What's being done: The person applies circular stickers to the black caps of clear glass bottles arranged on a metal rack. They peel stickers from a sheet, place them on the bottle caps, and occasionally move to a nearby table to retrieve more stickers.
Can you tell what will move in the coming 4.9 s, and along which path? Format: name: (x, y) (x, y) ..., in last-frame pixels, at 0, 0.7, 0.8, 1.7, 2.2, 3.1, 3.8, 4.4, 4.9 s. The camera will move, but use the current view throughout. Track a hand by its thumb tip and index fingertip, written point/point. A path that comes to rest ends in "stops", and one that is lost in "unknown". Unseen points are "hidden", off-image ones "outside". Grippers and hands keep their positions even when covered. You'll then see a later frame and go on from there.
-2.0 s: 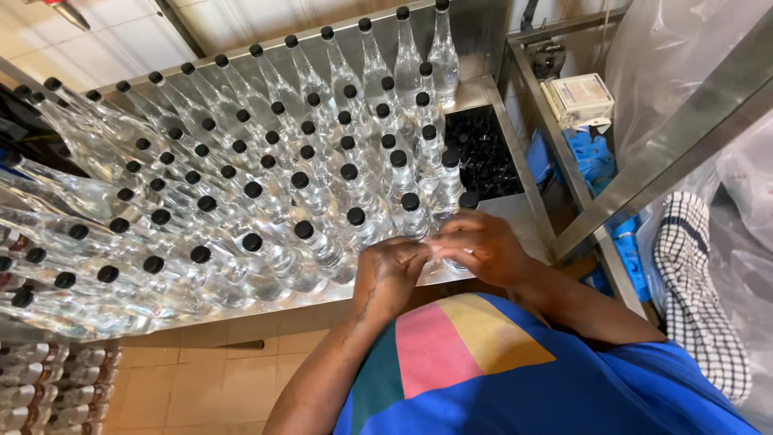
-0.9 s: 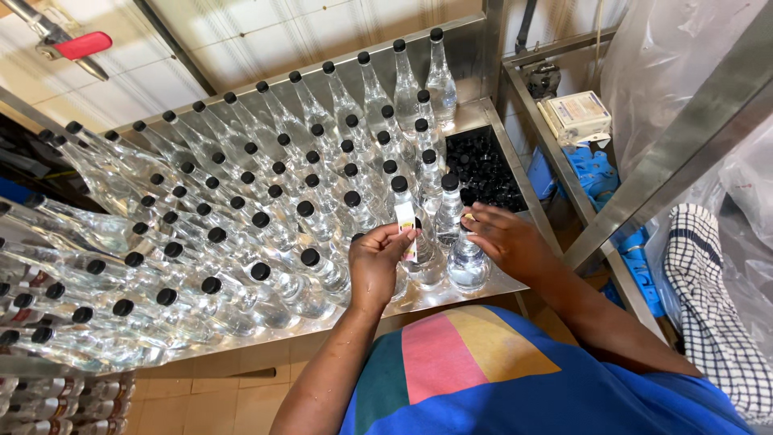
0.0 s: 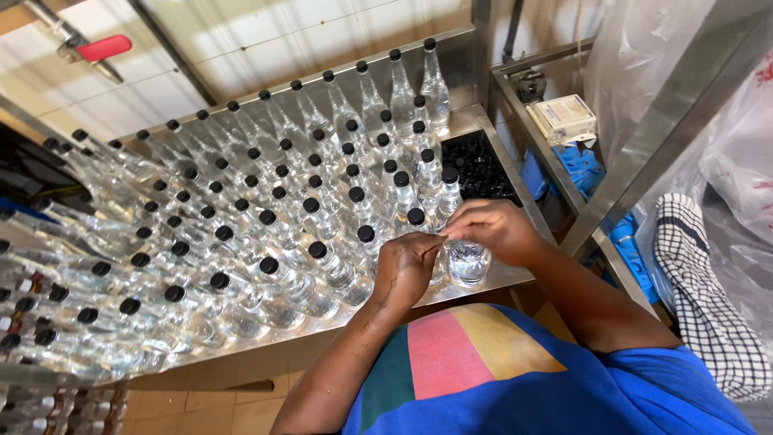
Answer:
short white sticker strip: (442, 237) (413, 208) (414, 204) (436, 195) (392, 178) (390, 191) (398, 207) (347, 214) (325, 233)
left hand: (442, 250)/(452, 246) (425, 232)/(420, 215) (426, 230)/(421, 213) (432, 204)/(431, 195) (407, 205)/(375, 178) (407, 204)/(385, 181) (403, 215)/(393, 204) (355, 215)/(345, 211) (328, 237)/(320, 235)
right hand: (451, 238)/(446, 236) (447, 184)/(443, 179) (448, 184)/(440, 178) (439, 186)/(432, 188) (424, 146)/(418, 140) (456, 141)/(447, 129) (406, 210)/(406, 211) (422, 102)/(421, 102) (409, 119)/(410, 118)

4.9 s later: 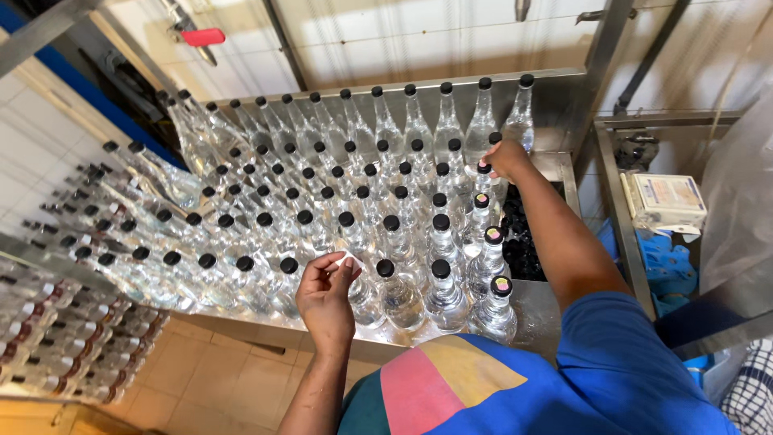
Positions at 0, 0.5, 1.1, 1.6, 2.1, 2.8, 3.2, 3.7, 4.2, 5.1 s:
short white sticker strip: (347, 260) (357, 264) (342, 274) (333, 282) (45, 426) hidden hidden hidden hidden hidden
long white sticker strip: hidden hidden hidden hidden outside outside outside outside outside (5, 397)
left hand: (348, 265)/(342, 260) (357, 268)/(350, 263) (346, 279)/(334, 268) (328, 287)/(326, 289) (51, 429)/(56, 414) outside outside outside outside outside/(12, 367)
right hand: (477, 160)/(479, 159) (476, 162)/(484, 161) (465, 162)/(472, 159) (363, 262)/(339, 235) (51, 413)/(35, 432) (155, 416)/(160, 414) outside outside outside outside

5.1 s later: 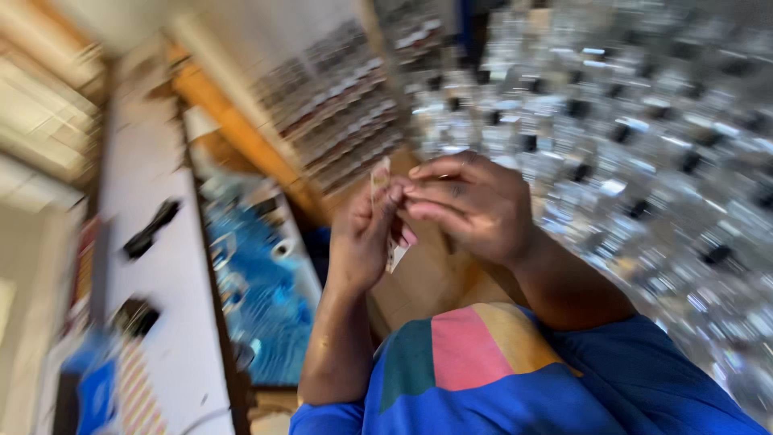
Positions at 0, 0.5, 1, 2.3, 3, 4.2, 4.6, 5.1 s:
long white sticker strip: (389, 217) (614, 381) outside outside outside outside outside outside
left hand: (395, 195)/(410, 196) (656, 361)/(661, 360) outside outside outside outside outside outside
right hand: (410, 219)/(409, 198) (688, 392)/(686, 366) outside outside outside outside outside outside

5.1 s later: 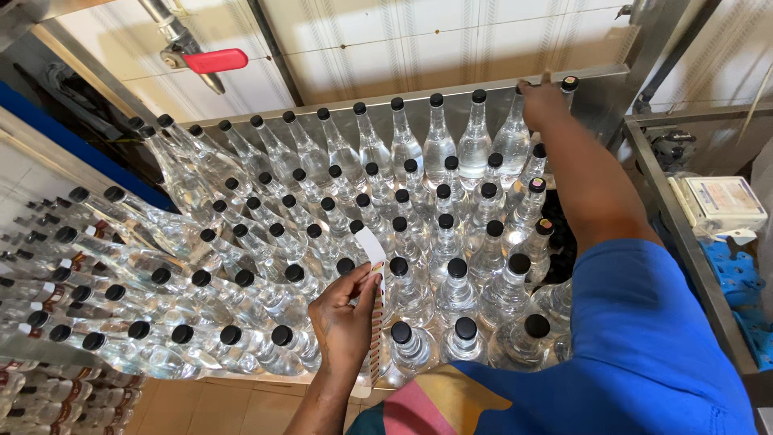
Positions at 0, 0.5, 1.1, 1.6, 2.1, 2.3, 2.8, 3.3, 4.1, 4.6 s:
long white sticker strip: (377, 296) (364, 303) (357, 315) (346, 304) (350, 304) (339, 309) (294, 352) (195, 371) (258, 308) (252, 310)
left hand: (374, 284)/(372, 270) (356, 266)/(358, 265) (353, 284)/(351, 268) (345, 282)/(345, 269) (350, 276)/(348, 265) (330, 280)/(331, 270) (279, 302)/(279, 295) (200, 341)/(207, 345) (254, 289)/(255, 277) (249, 289)/(251, 276)
right hand: (535, 121)/(513, 76) (366, 278)/(357, 250) (370, 200)/(360, 207) (482, 108)/(460, 82) (484, 112)/(468, 94) (477, 109)/(485, 98) (261, 315)/(258, 297) (190, 349)/(187, 343) (423, 119)/(412, 96) (424, 119)/(410, 101)

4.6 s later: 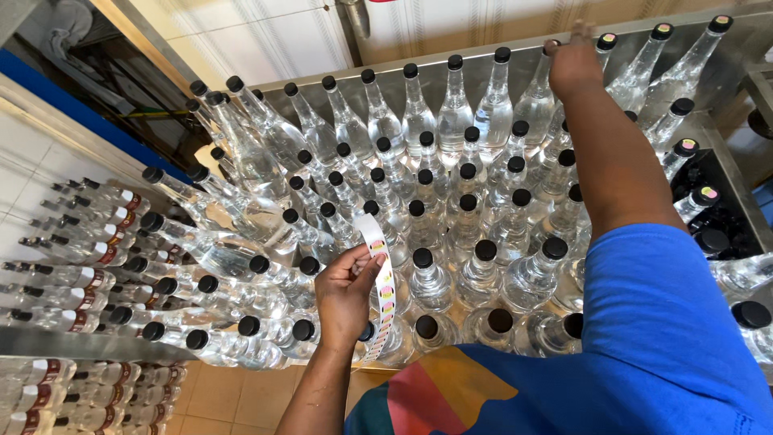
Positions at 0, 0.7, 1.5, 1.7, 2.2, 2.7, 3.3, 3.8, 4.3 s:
long white sticker strip: (385, 288) (370, 290) (366, 301) (365, 299) (366, 306) (348, 292) (253, 354) (274, 316) (284, 308)
left hand: (380, 264)/(376, 250) (363, 261)/(356, 251) (350, 264)/(350, 257) (349, 264)/(349, 257) (351, 268)/(350, 263) (329, 263)/(327, 265) (272, 331)/(264, 320) (264, 317)/(267, 299) (287, 282)/(287, 266)
right hand: (561, 60)/(537, 39) (358, 267)/(348, 245) (480, 64)/(471, 49) (515, 70)/(485, 39) (521, 76)/(487, 46) (335, 282)/(321, 249) (230, 345)/(240, 343) (286, 276)/(275, 272) (455, 92)/(432, 52)

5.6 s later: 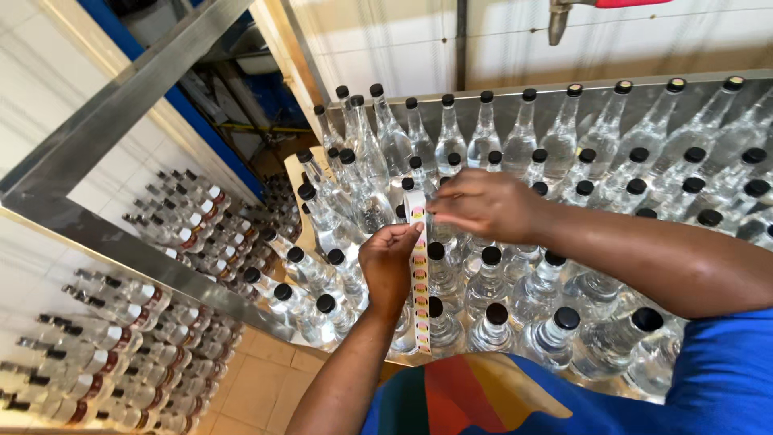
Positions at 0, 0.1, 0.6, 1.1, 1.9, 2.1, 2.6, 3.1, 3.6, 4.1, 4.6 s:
long white sticker strip: (419, 275) (422, 278) (427, 292) (415, 281) (414, 287) (417, 289) (423, 293) (399, 292) (370, 310) (318, 302) (347, 292)
left hand: (424, 231)/(419, 233) (430, 235)/(423, 231) (429, 253)/(424, 241) (412, 247)/(406, 238) (409, 252)/(405, 244) (411, 254)/(409, 245) (417, 255)/(415, 247) (394, 256)/(385, 251) (367, 284)/(363, 261) (331, 288)/(333, 266) (357, 270)/(359, 258)
right hand: (442, 226)/(435, 217) (427, 241)/(419, 215) (434, 226)/(427, 230) (410, 247)/(399, 230) (512, 70)/(511, 71) (521, 71)/(529, 79) (524, 90)/(523, 82) (487, 107)/(505, 105) (348, 277)/(346, 260) (330, 263)/(326, 260) (464, 100)/(466, 79)

